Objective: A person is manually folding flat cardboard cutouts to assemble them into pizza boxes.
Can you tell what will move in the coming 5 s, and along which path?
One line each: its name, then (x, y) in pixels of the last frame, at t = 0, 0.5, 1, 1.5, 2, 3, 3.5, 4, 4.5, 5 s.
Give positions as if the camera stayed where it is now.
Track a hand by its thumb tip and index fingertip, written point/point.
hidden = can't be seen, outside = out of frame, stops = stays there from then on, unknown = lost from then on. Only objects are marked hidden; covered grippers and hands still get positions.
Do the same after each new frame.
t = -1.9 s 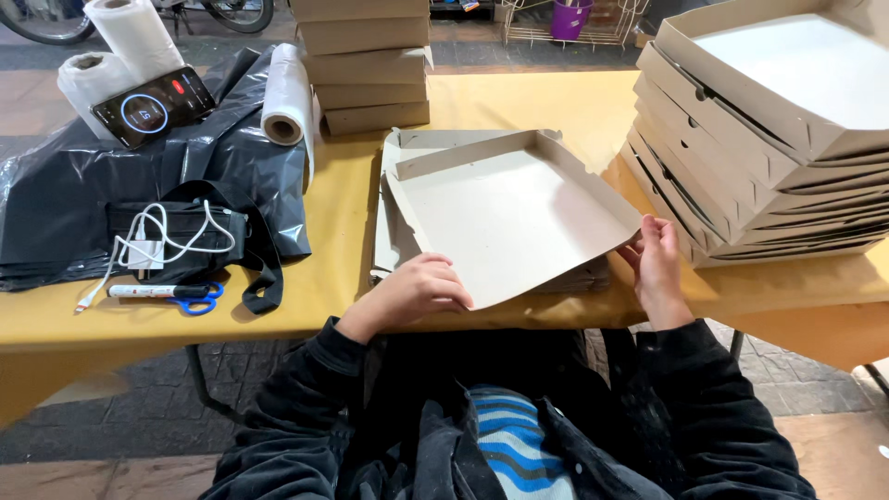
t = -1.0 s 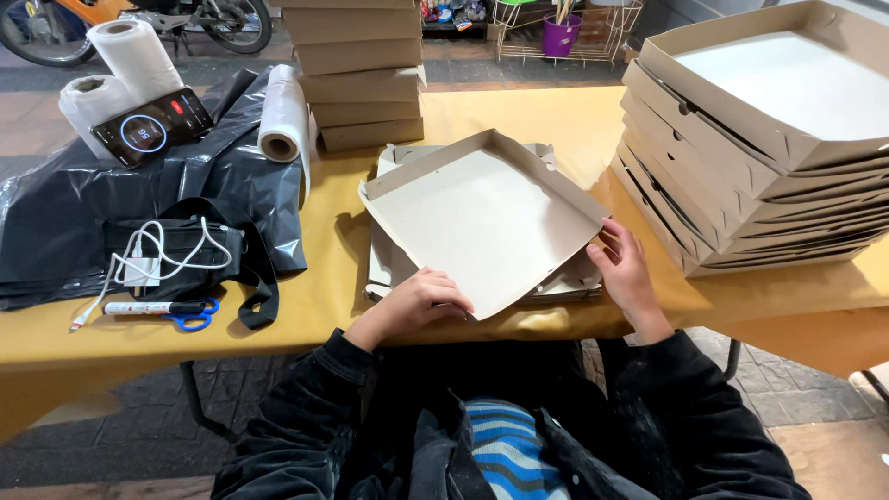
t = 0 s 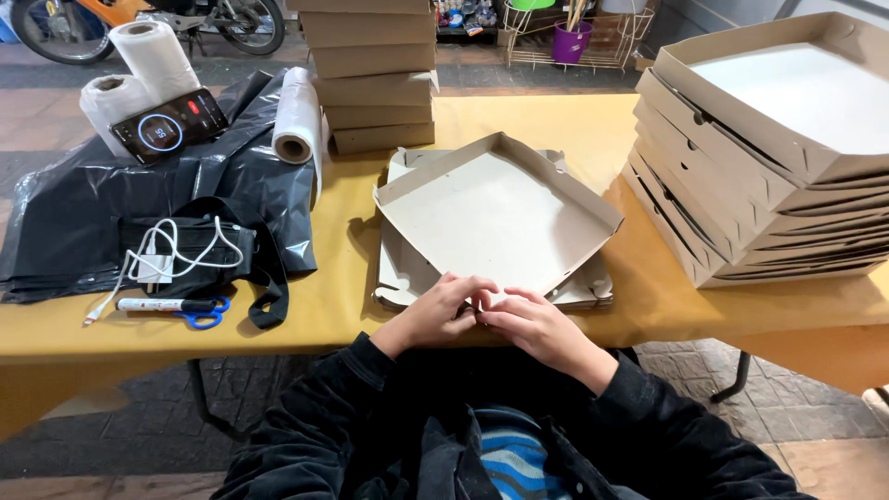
cardboard pizza box tray: (497, 222) (482, 226) (473, 229) (473, 228) (496, 237) (519, 227) (524, 223) (514, 224) (508, 229) (496, 229)
left hand: (473, 314)/(501, 291) (472, 302)/(473, 298) (481, 308)/(483, 305) (471, 313)/(475, 301) (419, 313)/(425, 294) (467, 307)/(478, 291) (467, 300)/(481, 291) (466, 291)/(475, 288) (474, 301)/(475, 298) (467, 308)/(465, 300)
right hand: (491, 327)/(482, 318) (505, 331)/(496, 317) (505, 340)/(503, 319) (526, 327)/(520, 311) (596, 319)/(586, 308) (495, 328)/(486, 304) (485, 312)/(477, 302) (489, 321)/(481, 311) (483, 333)/(490, 319) (508, 331)/(496, 320)

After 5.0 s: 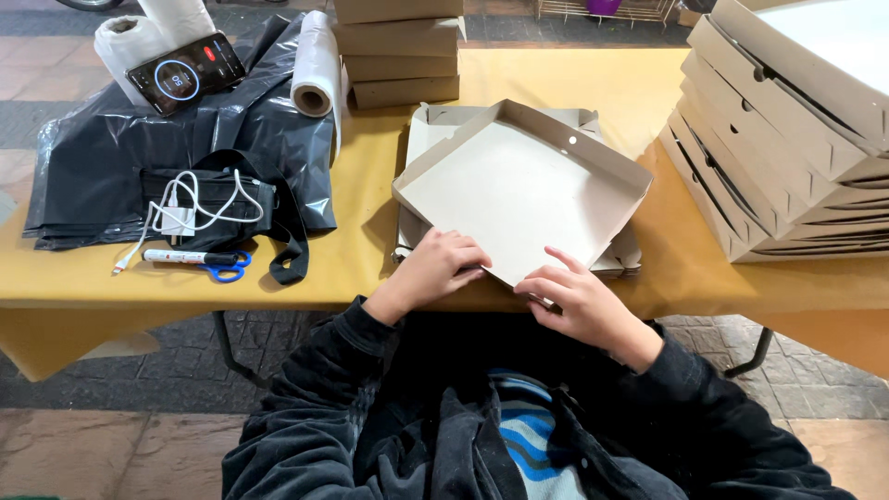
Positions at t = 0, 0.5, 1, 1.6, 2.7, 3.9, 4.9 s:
cardboard pizza box tray: (521, 194) (511, 198) (513, 207) (514, 200) (518, 187) (592, 114) outside
left hand: (486, 277)/(484, 268) (455, 281)/(456, 259) (464, 319)/(468, 301) (443, 285)/(439, 271) (462, 284)/(462, 226) (477, 275)/(443, 226) outside/(846, 42)
right hand: (529, 302)/(516, 290) (592, 282)/(574, 271) (627, 252)/(625, 248) (623, 246)/(618, 238) (634, 229)/(633, 223) (718, 182)/(735, 164) unknown

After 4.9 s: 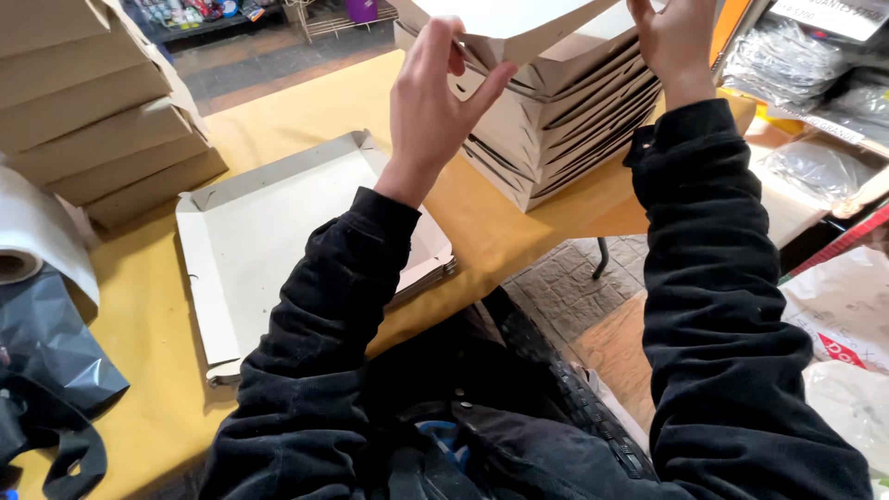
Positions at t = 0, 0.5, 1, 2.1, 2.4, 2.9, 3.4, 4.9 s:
cardboard pizza box tray: (542, 17) (568, 7) (575, 18) (331, 198) stops
cardboard pizza box tray: (285, 243) (285, 243) (285, 243) (285, 243) (285, 243) (285, 243) (294, 256) (304, 257)
left hand: (511, 65)/(464, 50) (567, 59)/(522, 48) (563, 61)/(545, 29) (371, 247)/(372, 213) (320, 337)/(315, 314) (293, 363)/(286, 348) (278, 335)/(269, 337) (283, 340)/(278, 347)

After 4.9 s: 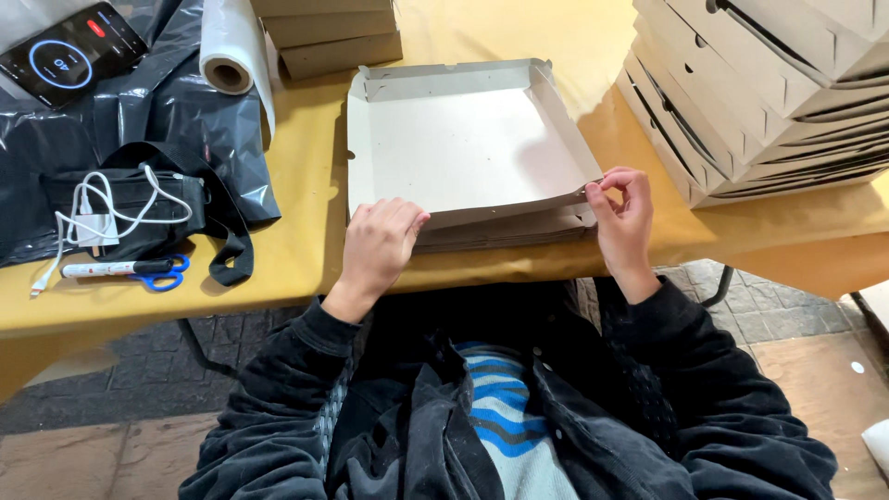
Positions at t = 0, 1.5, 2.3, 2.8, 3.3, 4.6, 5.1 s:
cardboard pizza box tray: (469, 150) (482, 168) (445, 153) (441, 148) (437, 146) (490, 155) (479, 166)
left hand: (429, 218)/(418, 224) (428, 274)/(427, 274) (487, 265)/(511, 238) (481, 265)/(509, 229) (470, 261)/(505, 216) (416, 251)/(420, 252) (457, 277)/(464, 268)
right hand: (591, 183)/(606, 185) (636, 169)/(645, 182) (523, 247)/(518, 230) (494, 271)/(493, 258) (476, 263)/(479, 240) (612, 220)/(602, 209) (597, 199)/(608, 173)

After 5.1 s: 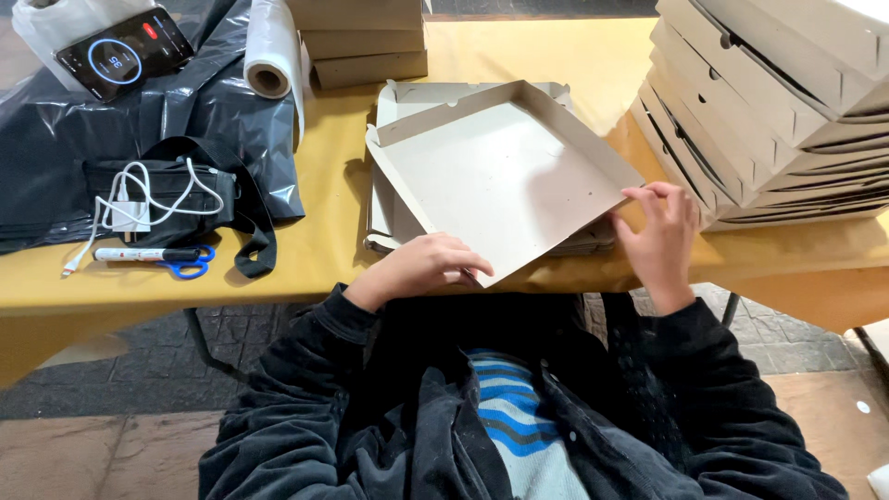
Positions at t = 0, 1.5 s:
cardboard pizza box tray: (500, 181) (486, 160)
left hand: (475, 284)/(483, 277) (441, 230)/(449, 221)
right hand: (613, 219)/(624, 194) (507, 265)/(505, 241)

